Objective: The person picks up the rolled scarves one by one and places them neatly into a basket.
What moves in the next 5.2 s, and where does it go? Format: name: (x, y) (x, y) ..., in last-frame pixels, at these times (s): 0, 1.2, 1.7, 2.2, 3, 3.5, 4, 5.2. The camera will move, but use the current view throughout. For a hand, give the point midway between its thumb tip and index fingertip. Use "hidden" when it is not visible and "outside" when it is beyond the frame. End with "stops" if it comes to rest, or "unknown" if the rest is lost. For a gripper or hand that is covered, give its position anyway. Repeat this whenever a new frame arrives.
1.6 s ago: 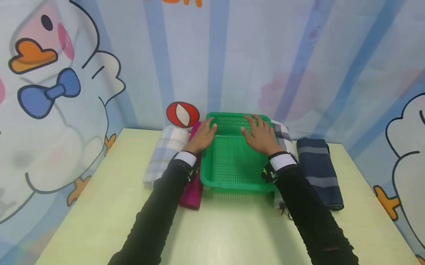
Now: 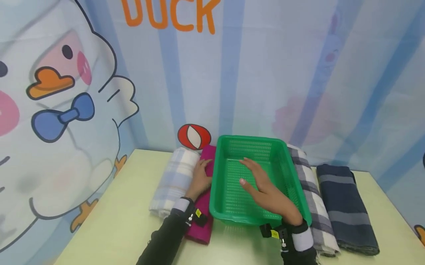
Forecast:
magenta rolled scarf: (204, 194) (204, 194) (204, 194) (204, 196) (203, 197) (202, 195) (201, 193) (198, 188)
left hand: (214, 164) (212, 173) (213, 176) (215, 180) (215, 178) (213, 169) (212, 167) (202, 161)
right hand: (239, 168) (234, 167) (231, 167) (229, 168) (224, 169) stops

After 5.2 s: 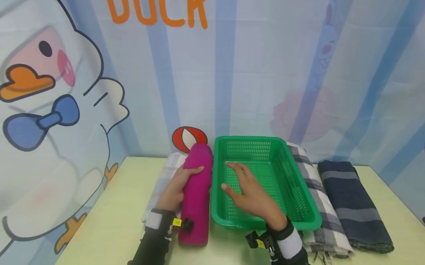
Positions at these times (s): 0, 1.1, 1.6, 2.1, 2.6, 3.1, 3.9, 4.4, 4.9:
magenta rolled scarf: (197, 193) (195, 188) (195, 186) (197, 184) (197, 183) (197, 181) stops
left hand: (200, 164) (196, 157) (196, 154) (195, 152) (195, 152) (194, 151) (190, 149) (189, 147) (187, 147)
right hand: (223, 171) (213, 177) (209, 179) (206, 178) (205, 178) (204, 177) stops

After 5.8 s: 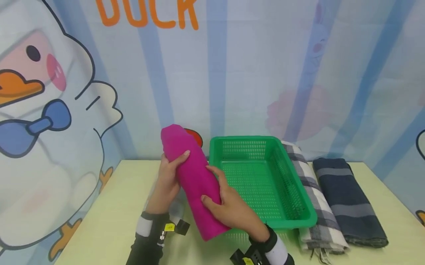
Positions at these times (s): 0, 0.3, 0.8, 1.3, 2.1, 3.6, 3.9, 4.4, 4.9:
magenta rolled scarf: (195, 182) (196, 182) (202, 180) (206, 178) (214, 173) (229, 176) (231, 177) (230, 179) (229, 179)
left hand: (183, 147) (183, 145) (189, 140) (192, 134) (199, 131) (219, 136) (223, 137) (226, 141) (224, 144)
right hand: (204, 177) (202, 181) (203, 184) (209, 182) (215, 179) (226, 182) stops

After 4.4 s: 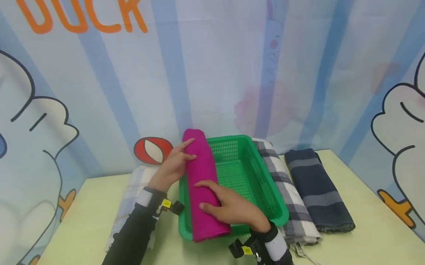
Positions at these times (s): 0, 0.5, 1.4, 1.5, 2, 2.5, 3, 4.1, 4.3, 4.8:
left hand: (197, 146) (196, 148) (197, 151) (197, 151) (197, 153) (197, 155) (197, 159) (201, 153) stops
right hand: (199, 191) (197, 193) (198, 191) (199, 191) (198, 193) (200, 200) (199, 215) (203, 218) (203, 218) (209, 220)

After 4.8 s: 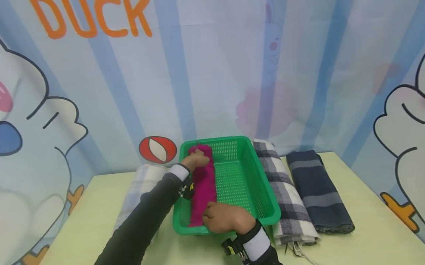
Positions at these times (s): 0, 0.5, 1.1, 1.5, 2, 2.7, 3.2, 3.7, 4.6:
left hand: (204, 153) (210, 154) (221, 153) (227, 153) (230, 154) (234, 155) (236, 159) (240, 163) (245, 164)
right hand: (209, 217) (205, 208) (219, 196) (234, 186) (245, 174) (271, 166) (278, 167) (283, 168) (288, 166)

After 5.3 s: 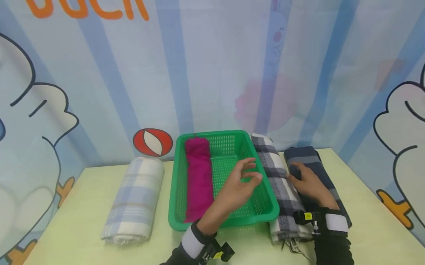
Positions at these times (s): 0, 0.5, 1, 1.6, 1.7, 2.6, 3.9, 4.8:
navy and white checked scarf: (280, 185) (280, 185) (279, 186) (279, 189) (280, 189) (292, 186) (306, 170) (308, 154)
left hand: (255, 163) (263, 164) (266, 166) (265, 166) (265, 166) (269, 170) (286, 176) (291, 173)
right hand: (283, 166) (278, 167) (276, 168) (275, 168) (274, 168) (290, 163) (312, 153) (318, 147)

